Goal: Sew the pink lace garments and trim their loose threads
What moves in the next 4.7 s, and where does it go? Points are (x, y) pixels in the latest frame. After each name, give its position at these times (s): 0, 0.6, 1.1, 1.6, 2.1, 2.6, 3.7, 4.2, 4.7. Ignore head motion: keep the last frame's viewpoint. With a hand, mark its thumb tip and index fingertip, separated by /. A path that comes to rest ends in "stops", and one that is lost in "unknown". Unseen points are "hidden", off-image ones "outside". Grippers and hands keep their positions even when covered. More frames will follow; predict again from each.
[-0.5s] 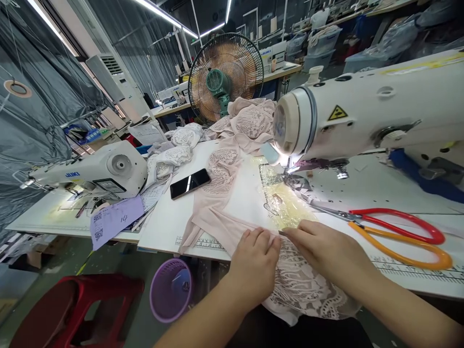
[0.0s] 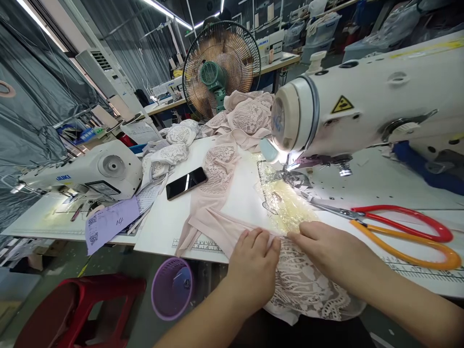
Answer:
pink lace bra: (289, 267) (293, 267) (305, 273) (309, 274) (297, 261) (298, 259) (300, 257) (301, 257) (308, 262)
small metal blade: (288, 236) (300, 236) (292, 236) (292, 237) (308, 240) (327, 239) (336, 242) (324, 241) (340, 242)
left hand: (271, 259)/(278, 239) (269, 259)/(278, 239) (294, 269)/(291, 244) (327, 291)/(305, 245) (327, 287)/(308, 246) (325, 286)/(306, 246) (327, 287)/(306, 247) (320, 283)/(307, 246) (324, 284)/(306, 246)
right hand: (316, 245)/(298, 248) (322, 240)/(311, 247) (305, 238)/(297, 240) (310, 241)/(308, 249) (338, 246)/(330, 253) (359, 247)/(342, 252) (375, 242)/(353, 252) (355, 241)/(338, 249) (377, 244)/(354, 251)

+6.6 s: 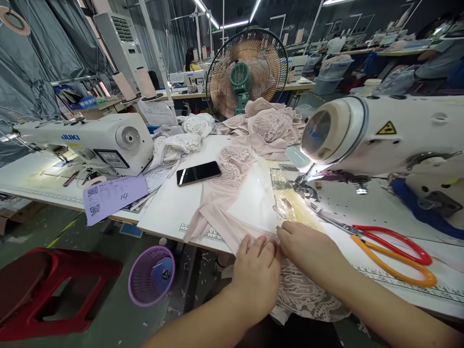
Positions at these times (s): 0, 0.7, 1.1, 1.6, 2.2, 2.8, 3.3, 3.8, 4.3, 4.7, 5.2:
pink lace bra: (286, 275) (291, 271) (292, 271) (293, 272) (292, 270) (292, 269) (294, 268) (290, 271) (289, 268) stops
left hand: (275, 265)/(280, 248) (276, 265)/(279, 247) (277, 266)/(282, 249) (281, 264)/(281, 251) (283, 270)/(281, 253) (285, 268)/(281, 253) (284, 268)/(279, 249) (279, 264)/(276, 241) (283, 267)/(278, 241) stops
right hand: (290, 239)/(287, 250) (288, 236)/(289, 243) (283, 233)/(288, 242) (279, 232)/(286, 237) (288, 238)/(288, 248) (285, 230)/(285, 236) stops

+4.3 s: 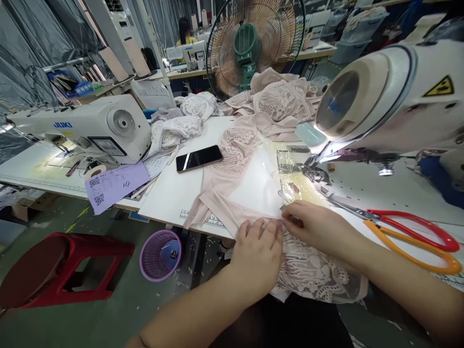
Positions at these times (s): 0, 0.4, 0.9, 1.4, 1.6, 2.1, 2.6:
left hand: (285, 252)/(281, 226) (287, 253)/(282, 226) (285, 252)/(281, 226) (278, 249)/(281, 231) (274, 250)/(282, 233) (272, 257)/(285, 240) (283, 237)/(268, 211)
right hand: (286, 218)/(286, 225) (287, 217)/(285, 223) (287, 217)/(287, 224) (305, 207)/(312, 216) unknown

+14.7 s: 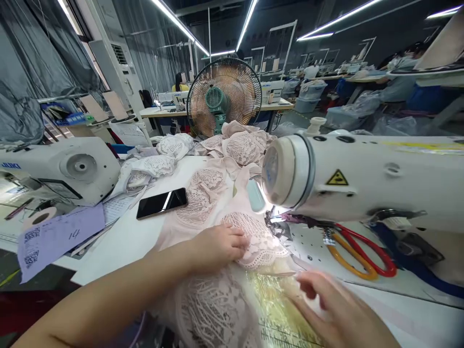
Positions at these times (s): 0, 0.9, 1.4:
pink lace bra: (231, 266) (235, 272) (236, 275)
left hand: (236, 256)/(241, 260) (260, 260)/(267, 251) (259, 266)/(271, 258)
right hand: (297, 292)/(293, 277) (277, 280)/(273, 276) (283, 294)/(276, 282)

